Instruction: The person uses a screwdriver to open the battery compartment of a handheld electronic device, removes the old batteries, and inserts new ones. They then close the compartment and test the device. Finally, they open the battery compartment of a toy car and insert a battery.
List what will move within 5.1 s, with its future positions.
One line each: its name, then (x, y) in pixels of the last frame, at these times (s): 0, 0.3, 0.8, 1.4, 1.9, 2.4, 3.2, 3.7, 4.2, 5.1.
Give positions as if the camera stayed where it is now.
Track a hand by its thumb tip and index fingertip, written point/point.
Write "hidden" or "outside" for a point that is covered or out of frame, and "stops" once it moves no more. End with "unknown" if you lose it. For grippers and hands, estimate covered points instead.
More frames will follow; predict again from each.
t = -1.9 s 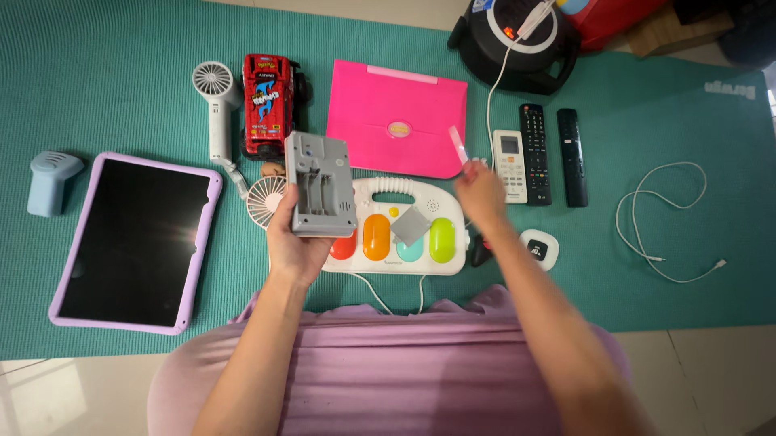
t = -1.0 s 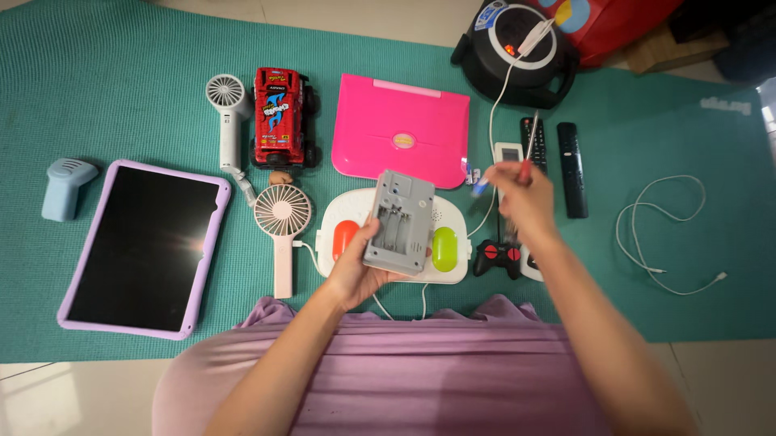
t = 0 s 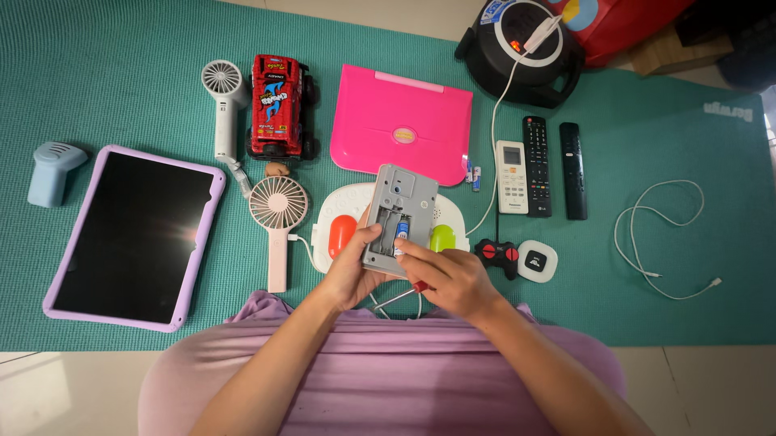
gray handheld electronic device: (400, 220) (402, 222) (395, 221) (388, 210) (399, 215) (398, 212) (391, 211) (385, 207) (401, 213) (389, 213)
red-handled screwdriver: (420, 287) (439, 250) (503, 172) (488, 169) (441, 211) (408, 239) (481, 171) (499, 162) (428, 225) (437, 207)
blue and white AA battery: (401, 236) (401, 240) (396, 235) (389, 223) (402, 237) (399, 233) (393, 226) (389, 220) (410, 220) (396, 225)
blue and white AA battery: (477, 179) (477, 179) (477, 179) (440, 198) (409, 214) (391, 231) (383, 222) (379, 217) (402, 217) (388, 223)
blue and white AA battery: (469, 172) (469, 172) (469, 172) (469, 172) (469, 172) (469, 172) (469, 172) (484, 155) (398, 223) (384, 220)
left hand: (375, 226)/(387, 196) (379, 231)/(386, 196) (375, 229)/(379, 197) (363, 215)/(378, 190) (379, 223)/(380, 189) (378, 223)/(376, 186) (363, 211)/(379, 191) (360, 208)/(369, 185) (390, 224)/(382, 185) (372, 219)/(370, 190)
right hand: (413, 270)/(405, 263) (406, 260)/(408, 252) (476, 179)/(478, 169) (478, 183)/(487, 168) (409, 215)/(416, 195) (390, 235)/(395, 205) (467, 184)/(479, 153) (479, 160)/(482, 170) (403, 237)/(403, 231) (417, 213)/(421, 206)

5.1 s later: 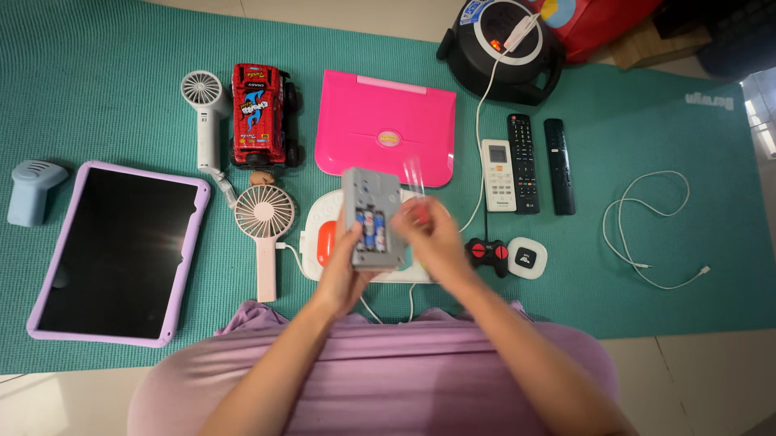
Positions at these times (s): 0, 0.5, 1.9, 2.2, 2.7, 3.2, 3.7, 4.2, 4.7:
gray handheld electronic device: (372, 219) (359, 206) (383, 219) (386, 220) (385, 219) (383, 219) (364, 211) stops
red-handled screwdriver: (420, 212) (420, 219) (422, 212) (415, 216) (413, 216) (407, 222) (486, 193) (473, 205) (472, 204)
gray battery cover: hidden (404, 232) (382, 234) (381, 239) (380, 239) (378, 242) (359, 230) stops
blue and white AA battery: (380, 231) (363, 220) hidden hidden hidden hidden hidden hidden hidden
blue and white AA battery: (370, 230) (352, 217) hidden hidden hidden hidden hidden hidden hidden
blue and white AA battery: (360, 229) (341, 216) (361, 223) hidden hidden hidden hidden hidden hidden
left hand: (354, 226)/(353, 197) (353, 234)/(343, 190) (351, 217)/(369, 199) (356, 220)/(368, 197) (348, 217)/(366, 195) (374, 230)/(367, 199) (359, 218)/(350, 191) (363, 221)/(354, 192) (364, 223)/(353, 195)
right hand: (400, 218)/(404, 211) (400, 239)/(414, 219) (392, 222)/(397, 211) (389, 224)/(395, 215) (387, 227)/(396, 216) (379, 233)/(398, 213) (474, 199)/(477, 193) (466, 207)/(473, 207) (463, 208)/(467, 205)

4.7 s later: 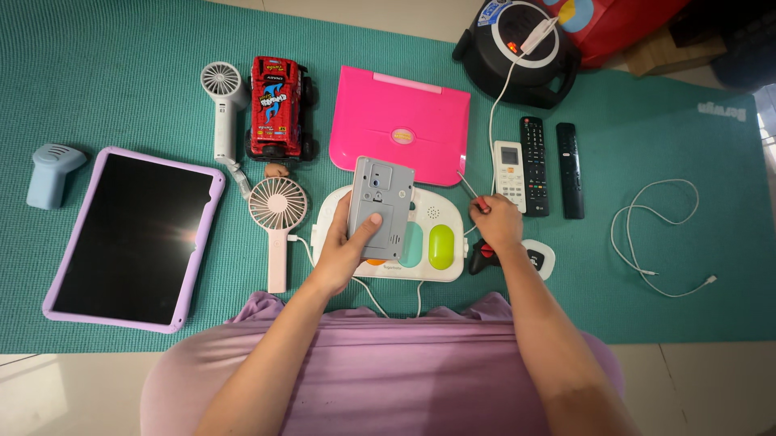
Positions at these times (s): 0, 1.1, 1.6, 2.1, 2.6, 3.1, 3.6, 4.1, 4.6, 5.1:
red-handled screwdriver: (481, 203) (484, 200) (412, 203) (413, 205) (409, 209) (410, 210) stops
left hand: (377, 217)/(366, 189) (373, 220)/(363, 192) (389, 231)/(373, 197) stops
right hand: (472, 207)/(477, 204) (477, 204)/(485, 201) (396, 210)/(402, 209) (396, 211)/(402, 209) (394, 212)/(403, 207) (394, 212)/(405, 208) (394, 211)/(404, 216) (398, 210)/(404, 220) (393, 211)/(403, 210) (394, 213)/(393, 217)

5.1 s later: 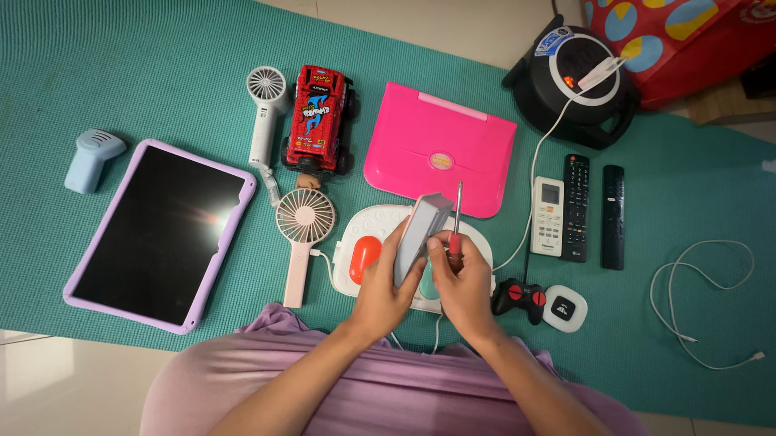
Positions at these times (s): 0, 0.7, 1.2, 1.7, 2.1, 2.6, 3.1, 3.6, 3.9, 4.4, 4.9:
gray handheld electronic device: (421, 237) (422, 237) (421, 237) (422, 238) (421, 239) (421, 239) (421, 239) (422, 240) (416, 238) (402, 223) (406, 228)
red-handled screwdriver: (455, 242) (460, 250) (464, 250) (457, 251) (453, 250) (455, 254) (457, 254) (465, 254) (468, 250) (474, 269) (467, 273)
gray battery cover: hidden (421, 251) (418, 254) (417, 255) (418, 254) (419, 254) (418, 255) (416, 256) (415, 257) (400, 239) (405, 245)
left hand: (422, 264)/(407, 218) (422, 264)/(405, 220) (422, 261)/(405, 222) (423, 262)/(406, 223) (421, 264)/(406, 224) (422, 265)/(406, 223) (421, 265)/(407, 221) (420, 266)/(409, 222) (416, 261)/(399, 227) (403, 244)/(386, 207) (406, 250)/(390, 211)
right hand: (432, 244)/(429, 247) (431, 244)/(433, 245) (433, 248)/(431, 243) (431, 246)/(431, 246) (431, 248)/(434, 247) (433, 247)/(436, 244) (433, 248)/(435, 250) (441, 249)/(432, 258) (453, 246)/(439, 247) (472, 286)/(475, 260) (466, 292)/(469, 267)

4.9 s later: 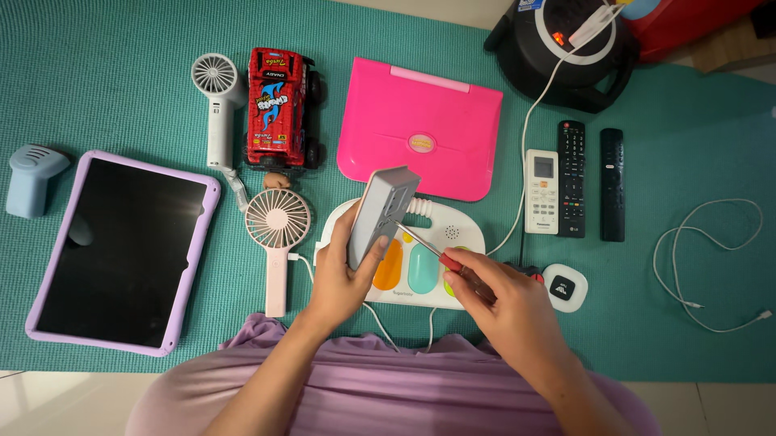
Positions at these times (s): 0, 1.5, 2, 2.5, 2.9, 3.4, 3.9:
gray handheld electronic device: (382, 217) (387, 224) (374, 217) (373, 218) (370, 216) (364, 210) (364, 212)
red-handled screwdriver: (450, 262) (447, 282) (444, 258) (435, 270) (433, 265) (429, 254) (429, 263)
gray battery cover: (382, 235) (383, 243) (370, 236) (370, 236) (369, 232) (361, 228) (362, 231)
left hand: (384, 241)/(363, 199) (382, 254)/(372, 209) (373, 241)/(357, 195) (372, 243)/(360, 197) (367, 243)/(356, 197) (363, 236)/(345, 191) (365, 237)/(347, 192)
right hand: (450, 282)/(452, 255) (465, 282)/(441, 297) (455, 283)/(461, 253) (443, 295)/(458, 290) (446, 275)/(442, 294) (448, 288)/(460, 264) (444, 295)/(459, 272)

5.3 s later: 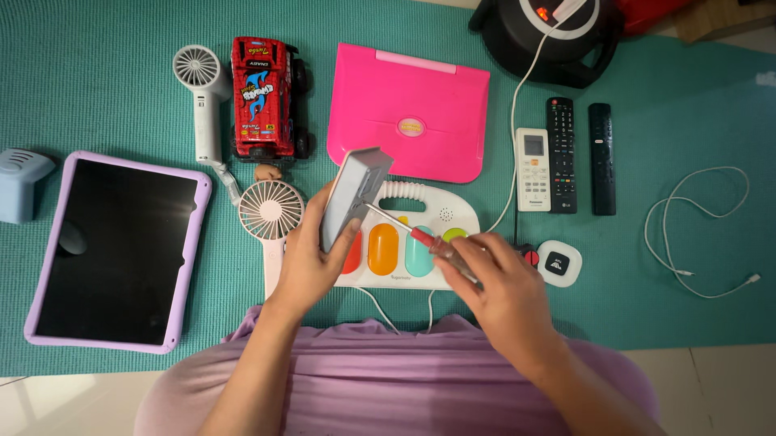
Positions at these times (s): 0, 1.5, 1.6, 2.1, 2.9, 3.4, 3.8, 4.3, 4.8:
right hand: (444, 273)/(451, 254) (438, 270)/(450, 250) (436, 272)/(445, 253) (443, 267)/(457, 244) (437, 274)/(445, 255) (432, 268)/(440, 259) (440, 270)/(439, 266) (435, 271)/(444, 248) (433, 275)/(442, 270)

